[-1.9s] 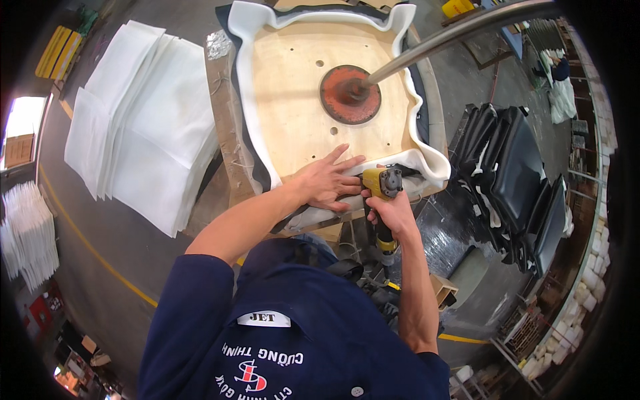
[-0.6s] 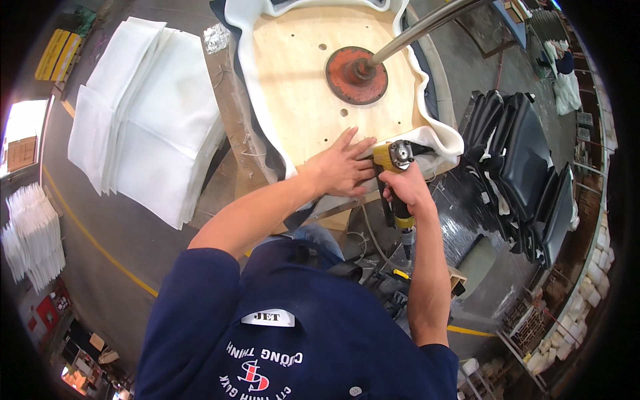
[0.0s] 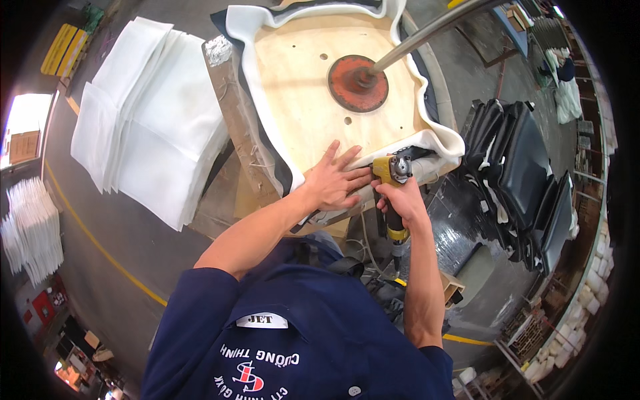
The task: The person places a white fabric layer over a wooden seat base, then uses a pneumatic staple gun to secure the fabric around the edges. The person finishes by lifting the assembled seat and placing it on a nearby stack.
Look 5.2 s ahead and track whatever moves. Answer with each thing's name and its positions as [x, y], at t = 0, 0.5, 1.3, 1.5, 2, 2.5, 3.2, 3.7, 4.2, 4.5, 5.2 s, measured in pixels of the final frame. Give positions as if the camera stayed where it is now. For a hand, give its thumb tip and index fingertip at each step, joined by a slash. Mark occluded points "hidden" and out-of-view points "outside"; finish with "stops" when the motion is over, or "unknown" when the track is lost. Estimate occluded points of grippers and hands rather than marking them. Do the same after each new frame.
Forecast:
yellow pneumatic staple gun: [392, 180] [391, 182] [379, 183] [379, 179] [382, 184] [371, 181] [376, 210] [406, 194] [424, 249] [408, 234] [409, 218]
wooden seat base with white padding and black cover: [342, 94] [344, 91] [344, 93] [344, 94] [345, 93] [346, 92] [354, 95] [369, 100] [357, 101] [358, 99] [354, 96]
left hand: [360, 197]/[372, 176] [352, 199]/[365, 178] [345, 207]/[357, 181] [345, 205]/[357, 178] [342, 207]/[352, 184] [343, 207]/[354, 182] [322, 215]/[336, 200] [373, 215]/[382, 192] [344, 197]/[357, 171] [367, 182]/[369, 176] [383, 179]/[373, 166]
right hand: [378, 186]/[376, 178] [378, 187]/[376, 177] [365, 190]/[365, 181] [364, 185]/[364, 180] [366, 192]/[368, 173] [359, 189]/[365, 162] [365, 215]/[387, 187] [394, 205]/[411, 177] [408, 251]/[430, 229] [391, 239]/[415, 215] [392, 226]/[411, 195]

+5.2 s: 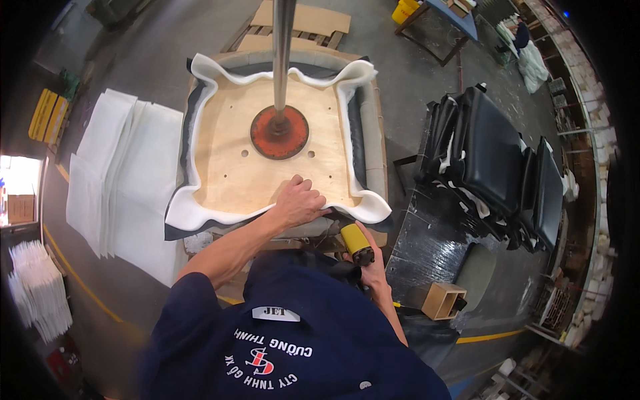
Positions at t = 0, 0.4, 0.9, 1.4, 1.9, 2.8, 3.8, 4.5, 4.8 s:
yellow pneumatic staple gun: [357, 246] [352, 224] [335, 211] [327, 212] [332, 217] [346, 230] [301, 240] [296, 226] [315, 235]
left hand: [325, 215]/[311, 204] [325, 205]/[312, 194] [318, 200]/[308, 189] [312, 201]/[307, 192] [290, 213]/[289, 189] [278, 245]/[269, 233] [278, 220]/[267, 214] [276, 213]/[268, 210] [262, 202]/[252, 196]
right hand: [341, 258]/[354, 224] [341, 239]/[347, 207] [331, 223]/[336, 192] [326, 222]/[331, 194] [330, 232]/[337, 196] [333, 238]/[349, 208] [286, 250]/[300, 219] [282, 236]/[292, 209] [302, 245]/[314, 215]

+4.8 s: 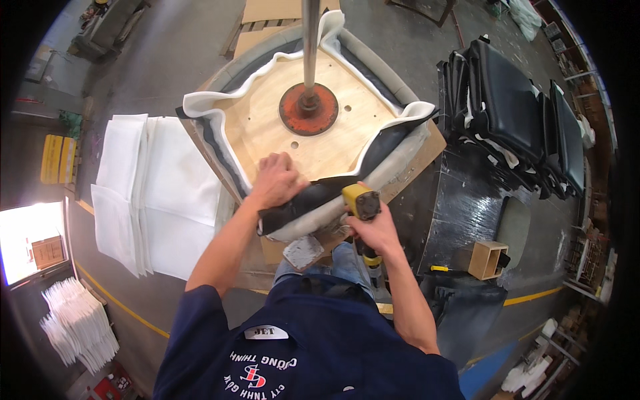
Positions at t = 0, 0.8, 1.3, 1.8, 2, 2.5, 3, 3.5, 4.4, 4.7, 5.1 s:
yellow pneumatic staple gun: [362, 205] [391, 198] [393, 174] [388, 173] [385, 170] [387, 175] [390, 172] [393, 176] [381, 172] [386, 170] [377, 170]
left hand: [301, 182]/[290, 179] [353, 179]/[332, 165] [360, 171]/[347, 172] [358, 168]/[346, 169] [358, 166]/[347, 167] [356, 163]/[346, 167] [357, 161]/[347, 159] [353, 173]/[340, 177] [354, 170]/[343, 175] [351, 164]/[341, 169] [350, 165]/[341, 170]
right hand: [351, 217]/[357, 185] [380, 208]/[383, 181] [381, 187]/[378, 172] [374, 186]/[377, 158] [372, 184]/[374, 156] [374, 189]/[377, 159] [376, 184]/[377, 160] [377, 189]/[382, 156] [370, 188]/[369, 158] [373, 185]/[374, 156] [365, 185]/[362, 156]

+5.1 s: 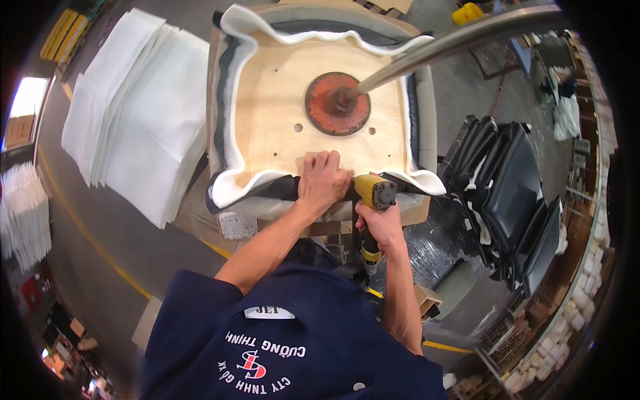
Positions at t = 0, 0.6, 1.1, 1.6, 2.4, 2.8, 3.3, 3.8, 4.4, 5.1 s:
yellow pneumatic staple gun: [375, 198] [383, 209] [383, 208] [376, 200] [375, 204] [363, 218] [364, 223] [371, 207] [370, 203] [376, 208]
left hand: [350, 177]/[339, 177] [346, 196]/[328, 183] [348, 185]/[333, 184] [348, 183]/[336, 181] [348, 180]/[337, 181] [349, 175]/[336, 175] [339, 191]/[324, 180] [344, 184]/[328, 182] [344, 178]/[331, 176] [346, 174]/[337, 174]
right hand: [358, 207]/[368, 176] [364, 217]/[368, 199] [362, 216]/[365, 197] [358, 210]/[366, 183] [356, 215]/[367, 182] [348, 229]/[363, 196] [347, 233]/[363, 202] [353, 217]/[366, 183] [353, 212]/[361, 183] [358, 213]/[363, 195]

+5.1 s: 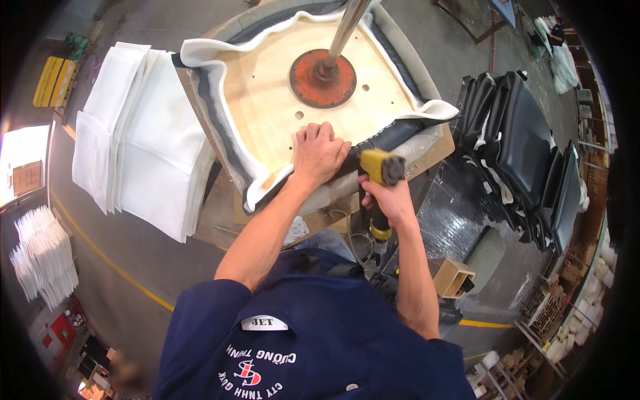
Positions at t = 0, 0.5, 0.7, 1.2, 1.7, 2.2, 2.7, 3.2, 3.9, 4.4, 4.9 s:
yellow pneumatic staple gun: [382, 175] [386, 180] [376, 174] [368, 171] [368, 177] [367, 179] [365, 181] [359, 177] [365, 189] [367, 252] [380, 256]
left hand: [347, 148]/[338, 150] [342, 160]/[333, 151] [339, 160]/[332, 155] [340, 160]/[334, 155] [338, 165]/[334, 160] [337, 169]/[330, 132] [336, 170]/[327, 130] [331, 170]/[325, 130] [311, 160]/[309, 135] [274, 174]/[273, 167] [308, 194]/[309, 176]
right hand: [365, 183]/[367, 165] [368, 189]/[379, 156] [360, 188]/[367, 152] [354, 183]/[359, 153] [352, 192]/[359, 157] [351, 193]/[358, 156] [347, 195]/[356, 158] [342, 188]/[353, 154] [346, 202]/[359, 165] [353, 261]/[373, 231] [364, 260]/[390, 235]

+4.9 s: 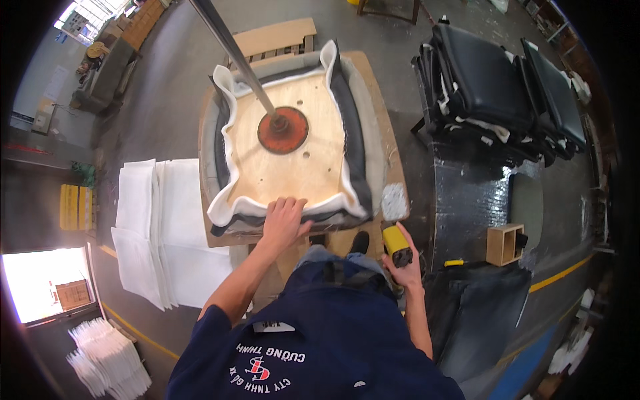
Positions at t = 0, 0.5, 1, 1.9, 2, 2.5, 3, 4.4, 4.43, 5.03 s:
yellow pneumatic staple gun: [397, 247] [374, 225] [369, 202] [349, 184] [354, 176] [345, 185] [357, 201] [363, 189] [368, 189] [365, 170]
left hand: [310, 221]/[304, 206] [332, 199]/[324, 191] [344, 189]/[331, 183] [334, 188]/[332, 176] [338, 182]/[334, 171] [298, 200]/[291, 194] [307, 206]/[296, 199] [310, 195]/[307, 181] [312, 196]/[313, 180] [346, 201]/[357, 181]
right hand: [385, 257]/[396, 224] [362, 239]/[370, 204] [358, 214]/[364, 183] [345, 198]/[350, 177] [349, 189]/[350, 173] [339, 199]/[339, 176] [345, 211]/[352, 182] [347, 196]/[348, 193] [352, 194]/[353, 191] [353, 179]/[354, 175]

